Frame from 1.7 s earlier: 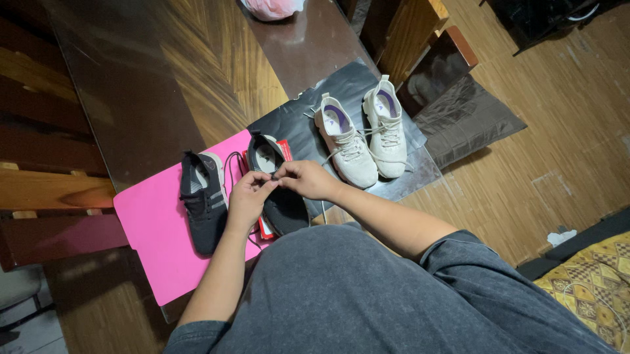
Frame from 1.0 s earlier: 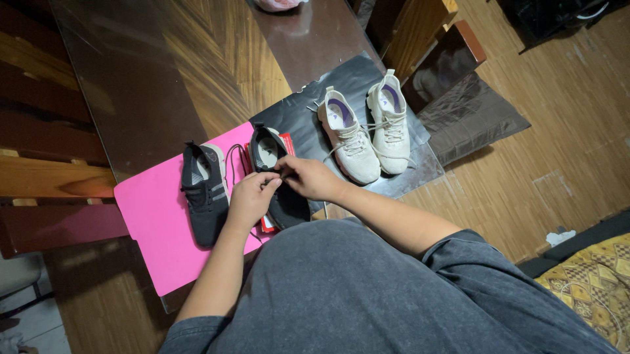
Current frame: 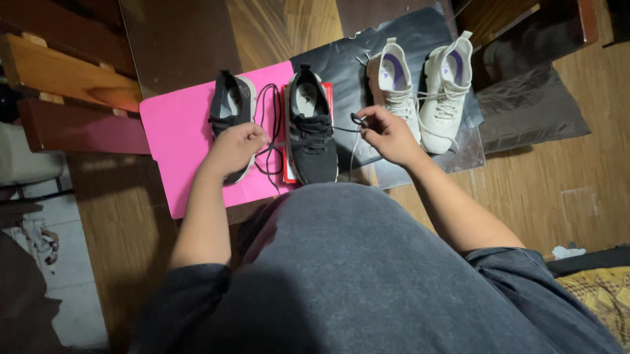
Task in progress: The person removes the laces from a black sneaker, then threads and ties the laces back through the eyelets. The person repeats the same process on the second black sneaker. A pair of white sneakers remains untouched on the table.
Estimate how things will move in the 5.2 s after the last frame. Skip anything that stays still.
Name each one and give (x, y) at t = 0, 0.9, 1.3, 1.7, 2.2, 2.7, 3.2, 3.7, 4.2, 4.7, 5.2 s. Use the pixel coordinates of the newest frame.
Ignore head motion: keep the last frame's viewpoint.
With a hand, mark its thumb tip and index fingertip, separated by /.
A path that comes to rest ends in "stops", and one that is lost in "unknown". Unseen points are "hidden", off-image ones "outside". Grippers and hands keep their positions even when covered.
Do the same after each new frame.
black shoelace: (315, 130) (325, 142) (323, 141) (323, 141) (320, 142) (312, 131) (305, 123) (307, 124) stops
left hand: (266, 141)/(265, 141) (320, 143)/(320, 133) (318, 139)/(319, 129) (313, 136)/(312, 128) (307, 134)/(308, 129) (301, 129)/(302, 126) (304, 134)/(287, 115) (288, 125)/(282, 123) (285, 128)/(283, 126) (300, 139)/(291, 126) (286, 124)/(284, 127)
right hand: (364, 134)/(359, 118) (342, 159)/(339, 157) (345, 160)/(342, 157) (348, 158)/(347, 156) (355, 161)/(353, 157) (319, 120)/(323, 112) (315, 139)/(326, 121) (340, 122)/(347, 119) (343, 126)/(350, 122) (328, 138)/(337, 114) (339, 124)/(345, 123)

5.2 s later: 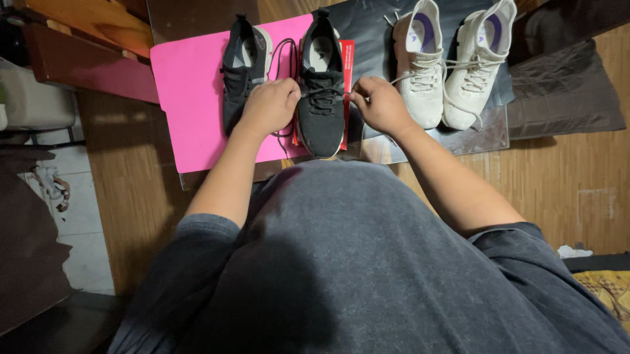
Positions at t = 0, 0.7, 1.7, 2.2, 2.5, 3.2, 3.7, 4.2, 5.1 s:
left hand: (296, 92)/(294, 96) (284, 77)/(291, 78) (292, 97)/(290, 96) (291, 88)/(306, 90) (288, 93)/(293, 98) (282, 103)/(290, 105) (281, 89)/(285, 90) (323, 109)/(328, 99) (329, 109)/(323, 104)
right hand: (352, 96)/(358, 95) (356, 84)/(354, 94) (350, 116)/(352, 115) (349, 108)/(349, 109) (345, 113)/(346, 113) (347, 111)/(348, 111) (349, 114)/(348, 113) (342, 107)/(334, 101) (335, 106)/(334, 108)

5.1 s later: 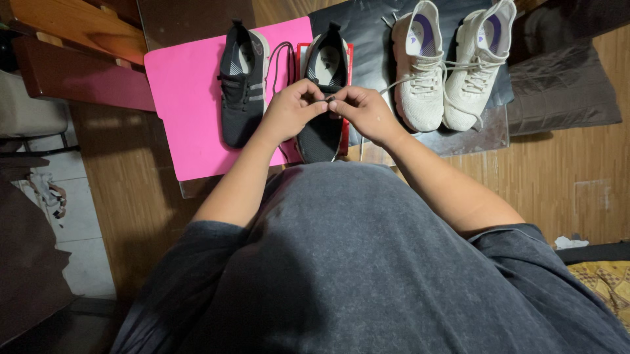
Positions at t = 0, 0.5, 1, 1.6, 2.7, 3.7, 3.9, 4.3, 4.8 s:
black sneaker: (323, 94) (323, 94) (323, 94) (323, 94) (309, 97) (239, 248) (245, 314) outside outside
black shoelace: (328, 98) (327, 103) (328, 108) (321, 102) (310, 96) (260, 235) (271, 297) outside outside
left hand: (326, 107)/(319, 102) (321, 107)/(320, 99) (323, 106)/(329, 113) (292, 91)/(295, 95) (283, 95)/(281, 93) (254, 184)/(262, 192) (264, 238)/(272, 247) outside outside
right hand: (332, 104)/(330, 106) (335, 113)/(332, 90) (332, 109)/(337, 99) (352, 111)/(358, 111) (338, 107)/(339, 112) (288, 289)/(278, 291) (282, 345)/(280, 343) outside outside

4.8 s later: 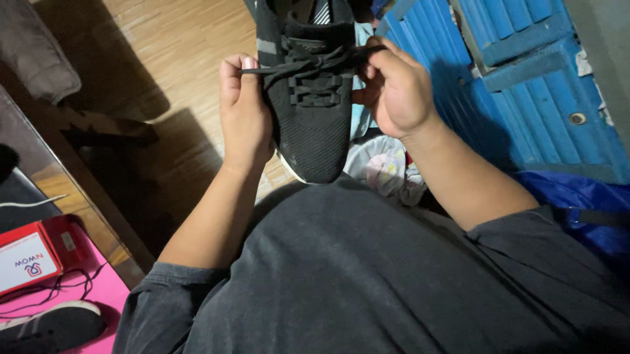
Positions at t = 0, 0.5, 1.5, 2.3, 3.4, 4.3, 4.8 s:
black sneaker: (309, 84) (283, 76) outside outside outside outside outside
black shoelace: (313, 66) (279, 59) outside outside outside stops
left hand: (248, 62)/(257, 65) (209, 56)/(219, 60) outside outside outside outside outside
right hand: (375, 53)/(371, 60) (349, 20)/(325, 44) (27, 67)/(26, 71) outside outside outside outside

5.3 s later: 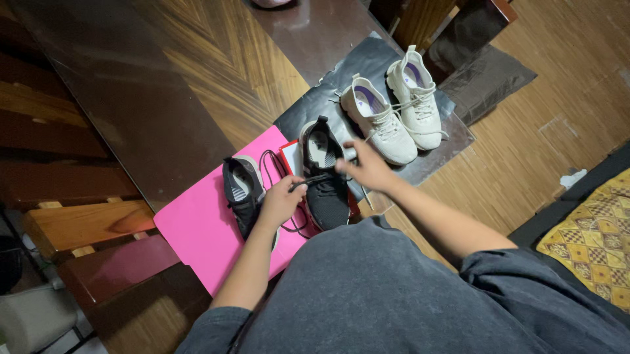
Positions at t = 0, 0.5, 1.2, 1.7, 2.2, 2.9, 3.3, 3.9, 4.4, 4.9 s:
black shoelace: (321, 178) (326, 177) (323, 174) (325, 174) (321, 171) (329, 177) (333, 178) (334, 182) (327, 181) (329, 175)
left hand: (304, 187)/(304, 183) (295, 190)/(297, 186) (312, 185)/(305, 175) (297, 185)/(295, 180) (291, 172)/(291, 164) (314, 180)/(314, 174) (329, 181)/(328, 171) (331, 181)/(334, 174) (329, 177)/(334, 164) (331, 175)/(327, 169)
right hand: (336, 166)/(342, 141) (363, 174)/(361, 178) (341, 183)/(349, 171) (358, 169)/(361, 168) (355, 162)/(355, 165) (345, 174)/(350, 171) (338, 181)/(336, 171) (333, 184)/(325, 170) (328, 182)/(328, 173) (345, 178)/(340, 157)

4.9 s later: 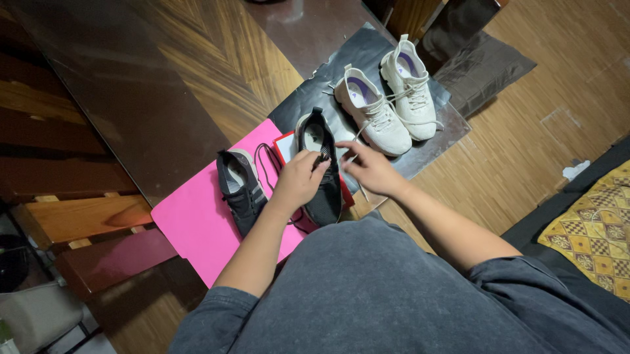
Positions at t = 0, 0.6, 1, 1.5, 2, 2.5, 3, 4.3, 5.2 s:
left hand: (327, 164)/(323, 158) (316, 164)/(317, 154) (303, 166)/(302, 157) (283, 171)/(281, 170) (283, 173)/(282, 170) (296, 185)/(290, 178) (280, 182)/(275, 183) (298, 189)/(299, 185) (271, 176)/(270, 176)
right hand: (341, 166)/(336, 146) (325, 169)/(319, 166) (337, 159)/(331, 159) (352, 162)/(357, 165) (356, 159)/(360, 163) (343, 169)/(344, 167) (355, 161)/(360, 169) (357, 169)/(356, 163) (367, 175)/(372, 176)

